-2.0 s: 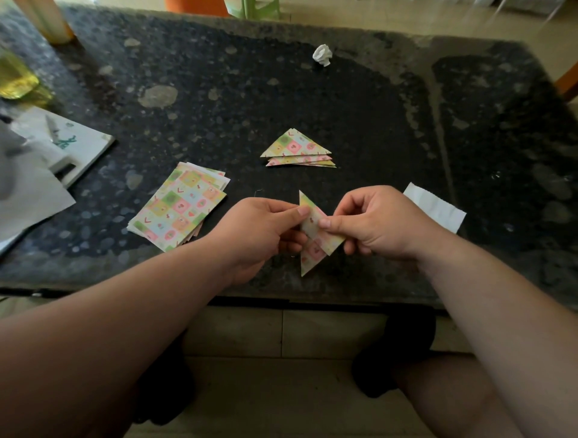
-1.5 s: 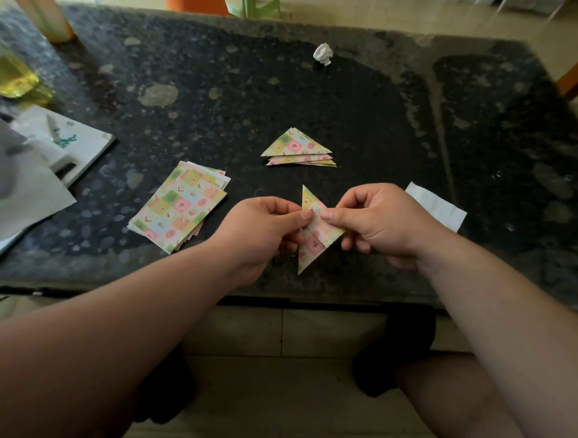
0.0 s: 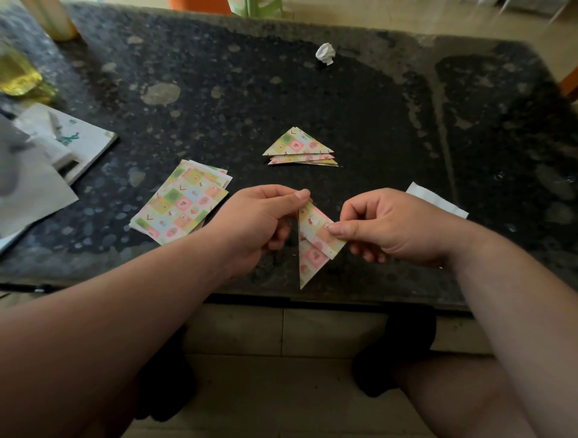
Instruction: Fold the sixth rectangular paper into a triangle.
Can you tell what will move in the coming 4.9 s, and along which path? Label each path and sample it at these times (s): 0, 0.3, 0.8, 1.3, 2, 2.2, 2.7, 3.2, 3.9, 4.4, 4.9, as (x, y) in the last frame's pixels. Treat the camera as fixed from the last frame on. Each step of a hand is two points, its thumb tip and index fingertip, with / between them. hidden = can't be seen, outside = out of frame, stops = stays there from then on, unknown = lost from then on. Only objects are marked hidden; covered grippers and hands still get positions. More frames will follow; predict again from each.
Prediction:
patterned paper folded into a triangle: (315, 240) (314, 237) (331, 223) (335, 210) (315, 190) (321, 184) (325, 189) (316, 188) (308, 237) stops
left hand: (308, 196)/(312, 208) (303, 193)/(304, 202) (302, 188)/(305, 191) (311, 199)/(316, 205) (290, 193)/(300, 196) (298, 191)/(310, 194) (299, 195)/(309, 194) (293, 201)/(280, 191) (305, 246)/(301, 232) (310, 293)/(293, 264) (288, 233)/(275, 228)
right hand: (327, 227)/(342, 241) (329, 227)/(326, 221) (330, 204)/(321, 199) (345, 192)/(330, 195) (322, 211)/(336, 177) (321, 211)/(336, 173) (326, 223)/(334, 203) (329, 232)/(319, 219) (315, 242)/(309, 220) (315, 267)/(302, 228) (353, 278)/(328, 249)

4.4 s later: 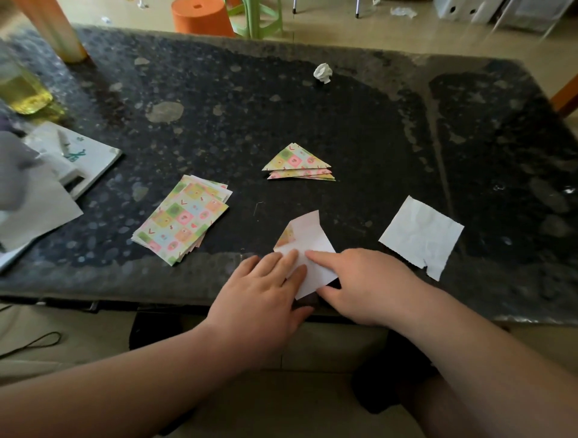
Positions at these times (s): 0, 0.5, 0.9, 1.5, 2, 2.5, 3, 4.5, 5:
patterned paper folded into a triangle: (307, 250) (307, 251) (311, 255) (308, 263) (307, 263) (308, 263) (309, 264) (314, 264) (315, 260)
left hand: (308, 306)/(291, 277) (286, 246)/(273, 242) (290, 235)/(290, 238) (292, 237)/(287, 243) (290, 255)/(292, 237) (289, 253)/(296, 247) (293, 249)/(300, 247) (333, 294)/(316, 234) (335, 303)/(309, 236)
right hand: (313, 280)/(300, 241) (350, 291)/(326, 262) (323, 238)/(327, 222) (312, 238)/(307, 226) (329, 248)/(316, 214) (323, 242)/(317, 226) (322, 241)/(311, 240) (323, 265)/(302, 223) (337, 268)/(314, 218)

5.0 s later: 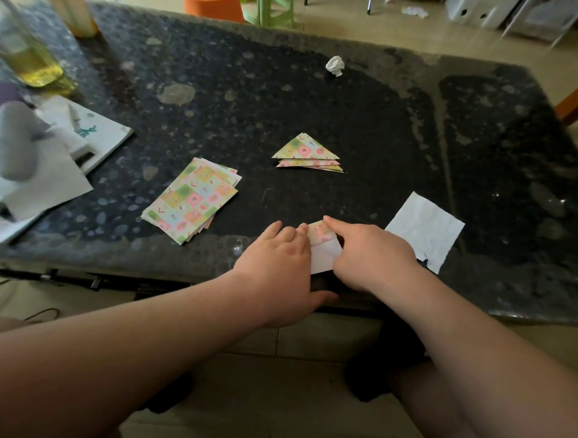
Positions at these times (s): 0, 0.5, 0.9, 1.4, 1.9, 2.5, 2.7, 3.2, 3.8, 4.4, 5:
patterned paper folded into a triangle: (322, 247) (313, 248) (320, 241) (350, 191) (342, 192) (328, 195) (327, 206) (334, 227) (319, 219) (306, 232) (303, 232)
left hand: (340, 288)/(316, 223) (304, 273)/(297, 225) (295, 237)/(302, 232) (319, 212)/(321, 208) (313, 207)/(310, 207) (304, 206)/(299, 206) (302, 207)/(296, 203) (308, 222)/(301, 221) (307, 218)/(302, 222) (297, 233)/(296, 229) (303, 271)/(290, 245)
right hand: (342, 256)/(321, 207) (345, 254)/(320, 206) (344, 265)/(324, 202) (347, 219)/(342, 207) (337, 210)/(330, 204) (336, 208)/(343, 211) (328, 223)/(337, 223) (330, 216)/(344, 194) (331, 212)/(334, 214) (314, 230)/(322, 223) (301, 239)/(315, 252)

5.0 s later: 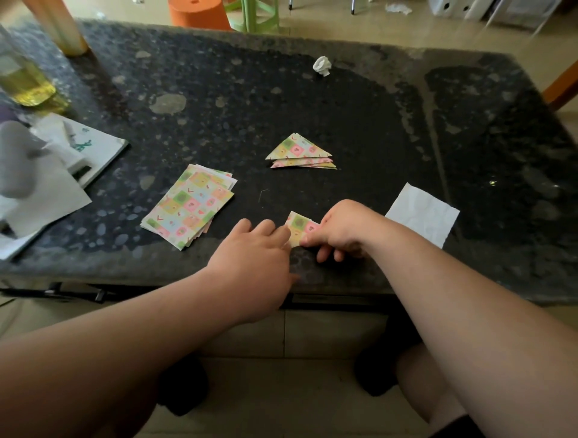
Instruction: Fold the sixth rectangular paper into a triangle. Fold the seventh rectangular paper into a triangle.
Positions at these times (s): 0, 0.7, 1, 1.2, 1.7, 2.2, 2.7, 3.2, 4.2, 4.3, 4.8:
patterned paper folded into a triangle: (301, 229) (302, 229) (301, 231) (300, 229) (290, 204) (285, 202) (291, 159) (291, 150) (296, 149) stops
pink and green patterned paper sheet: (187, 207) (187, 207) (187, 207) (187, 207) (187, 207) (187, 207) (187, 207) (187, 207) (166, 182) (166, 178) (161, 189)
left hand: (303, 267)/(289, 243) (283, 238)/(274, 243) (291, 233)/(283, 229) (293, 232)/(283, 216) (276, 201)/(273, 208) (283, 172)/(285, 180) (230, 156)/(235, 164) (201, 216)/(184, 186) (208, 205)/(189, 178) (210, 203)/(196, 187) (216, 202)/(200, 201)
right hand: (299, 236)/(314, 248) (334, 216)/(339, 216) (305, 243)/(319, 220) (305, 230)/(313, 236) (310, 201)/(309, 207) (310, 195)/(308, 203) (317, 159)/(308, 165) (304, 136)/(316, 123) (209, 189)/(218, 191) (206, 184)/(215, 192) (212, 181)/(206, 190)

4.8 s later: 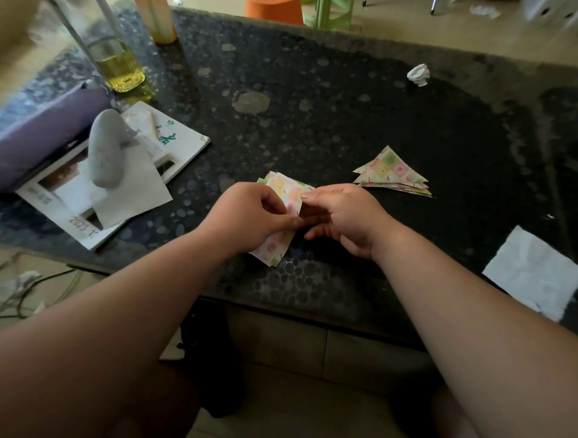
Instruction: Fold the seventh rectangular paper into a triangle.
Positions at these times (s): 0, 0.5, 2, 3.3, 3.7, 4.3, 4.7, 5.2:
pink and green patterned paper sheet: (280, 217) (280, 217) (514, 267) (511, 268) (509, 268) (510, 267) (535, 277) outside
patterned paper sheet with white back: hidden hidden hidden hidden hidden (438, 293) (435, 278) (416, 265)
left hand: (304, 221)/(286, 217) (302, 219)/(289, 217) (444, 237)/(404, 245) (436, 267)/(417, 254) (450, 272)/(413, 258) (443, 274)/(418, 263) (416, 241)/(422, 234) (414, 212)/(428, 201)
right hand: (301, 197)/(293, 206) (304, 204)/(295, 205) (409, 226)/(411, 239) (423, 242)/(424, 245) (427, 247)/(427, 251) (433, 250)/(426, 250) (426, 258)/(460, 255) (409, 262)/(404, 228)

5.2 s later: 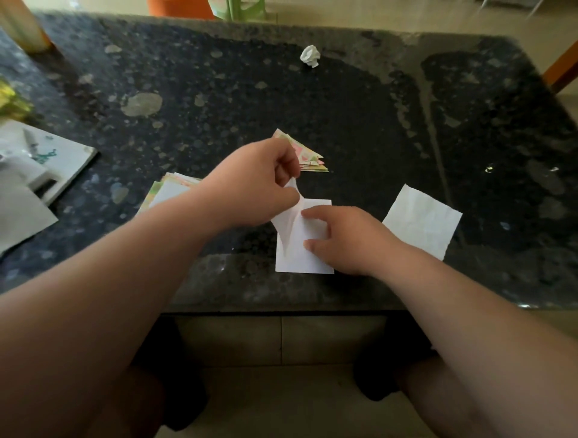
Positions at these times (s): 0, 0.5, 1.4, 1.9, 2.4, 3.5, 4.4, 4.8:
pink and green patterned paper sheet: (285, 213) (336, 210) (318, 232) (269, 220) (259, 223) (313, 225) (295, 221) (296, 226)
patterned paper sheet with white back: (304, 238) (317, 257) (290, 212) (174, 195) (166, 216) stops
left hand: (289, 189)/(298, 177) (311, 228)/(323, 225) (293, 207)/(291, 196) (143, 203)/(162, 195) (218, 222)/(222, 207) (312, 247)/(312, 249) (333, 297)/(315, 244) (346, 300)/(334, 228)
right hand: (304, 237)/(300, 206) (332, 195)/(327, 214) (345, 215)/(349, 220) (286, 198)/(290, 205) (275, 202)/(279, 207) (324, 255)/(329, 250) (326, 222)/(333, 218) (335, 233)/(340, 228)

